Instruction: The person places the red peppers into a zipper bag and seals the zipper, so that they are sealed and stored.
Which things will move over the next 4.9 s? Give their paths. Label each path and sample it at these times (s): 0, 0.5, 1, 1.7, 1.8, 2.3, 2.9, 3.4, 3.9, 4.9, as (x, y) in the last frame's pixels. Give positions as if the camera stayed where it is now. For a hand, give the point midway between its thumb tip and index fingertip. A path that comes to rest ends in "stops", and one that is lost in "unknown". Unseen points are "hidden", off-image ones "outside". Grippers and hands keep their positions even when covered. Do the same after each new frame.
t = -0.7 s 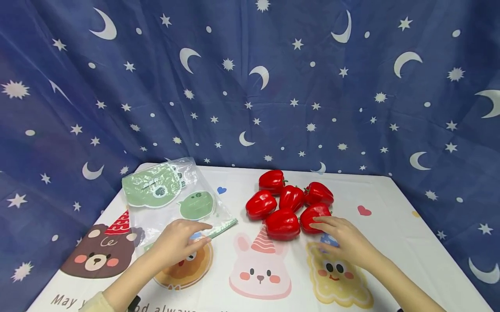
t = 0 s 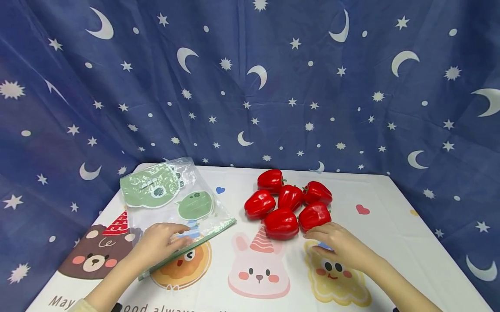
clear zipper bag with green print: (170, 206) (170, 206) (168, 207) (158, 208) (158, 208) (158, 208) (159, 194) (167, 184) (171, 184) (180, 184)
left hand: (189, 235) (178, 237) (182, 248) (184, 243) (184, 242) (178, 244) (167, 217) (153, 200) (158, 194) (163, 192)

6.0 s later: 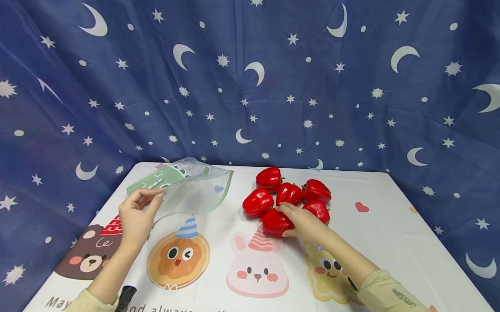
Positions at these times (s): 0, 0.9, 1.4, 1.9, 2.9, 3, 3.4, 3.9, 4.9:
clear zipper bag with green print: (184, 185) (185, 185) (187, 185) (188, 185) (180, 178) (179, 178) (175, 178) (181, 181) (192, 190)
red bell pepper: (277, 223) (277, 225) (268, 224) (252, 223) (201, 202) (198, 200) (193, 187) (190, 191) (184, 191)
left hand: (161, 193) (159, 190) (161, 188) (162, 190) (165, 188) (165, 188) (166, 187) (165, 184) (159, 172)
right hand: (279, 222) (278, 226) (267, 224) (255, 221) (202, 202) (199, 200) (193, 191) (189, 194) (214, 197)

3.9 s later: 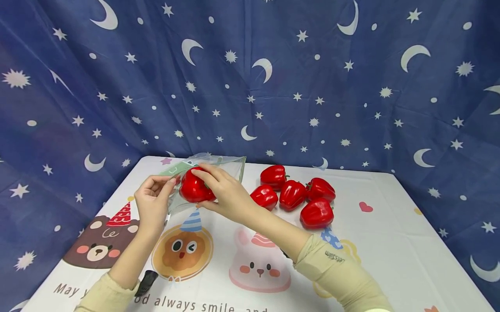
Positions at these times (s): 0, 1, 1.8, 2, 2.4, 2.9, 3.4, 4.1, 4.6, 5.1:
clear zipper bag with green print: (187, 175) (199, 185) (203, 185) stops
left hand: (172, 178) (167, 166) (169, 167) (168, 168) (166, 168) (169, 166) (169, 166) stops
right hand: (195, 188) (220, 192) (246, 186) (249, 185) (267, 187) (300, 186) (311, 196) (314, 210) stops

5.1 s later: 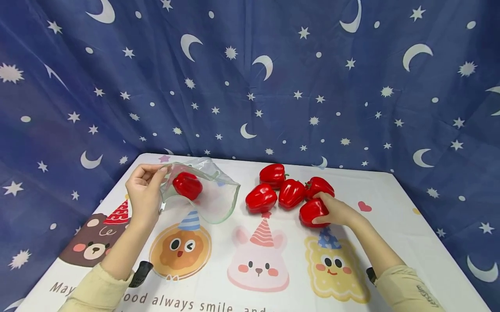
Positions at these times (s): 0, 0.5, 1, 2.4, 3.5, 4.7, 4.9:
red bell pepper: (315, 212) (315, 213) (316, 212) (294, 199) (268, 186) (223, 186) (210, 189)
left hand: (163, 166) (162, 167) (162, 167) (166, 167) (175, 168) (187, 163) (187, 162)
right hand: (313, 211) (318, 211) (320, 213) (299, 195) (278, 183) (224, 183) (231, 186)

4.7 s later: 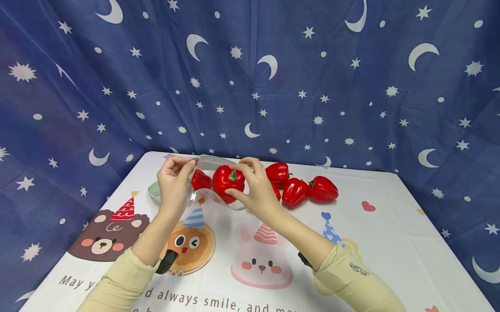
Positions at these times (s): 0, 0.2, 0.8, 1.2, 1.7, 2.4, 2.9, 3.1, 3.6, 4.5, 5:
red bell pepper: (228, 184) (215, 185) stops
red bell pepper: (295, 192) (295, 192) (295, 192) (295, 192) (295, 192) (293, 193) (293, 196) (292, 196) (294, 196) (295, 186) (288, 181)
right hand: (228, 180) (236, 183) (269, 181) (280, 180) (290, 185) (289, 188) (292, 192) (293, 194) (294, 194) (295, 182) (288, 179)

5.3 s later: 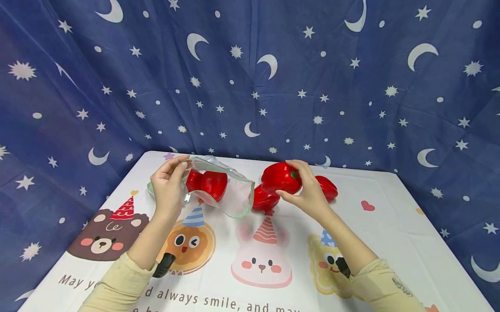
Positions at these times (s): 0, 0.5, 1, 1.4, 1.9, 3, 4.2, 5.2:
red bell pepper: (281, 179) (255, 185) (235, 185) (227, 178) (215, 177) (217, 193) stops
left hand: (185, 158) (187, 158) (192, 156) (194, 156) (192, 152) (191, 145) (191, 153) (188, 153)
right hand: (281, 177) (257, 183) (236, 187) (226, 185) (212, 185) (238, 184) (312, 177) (321, 185)

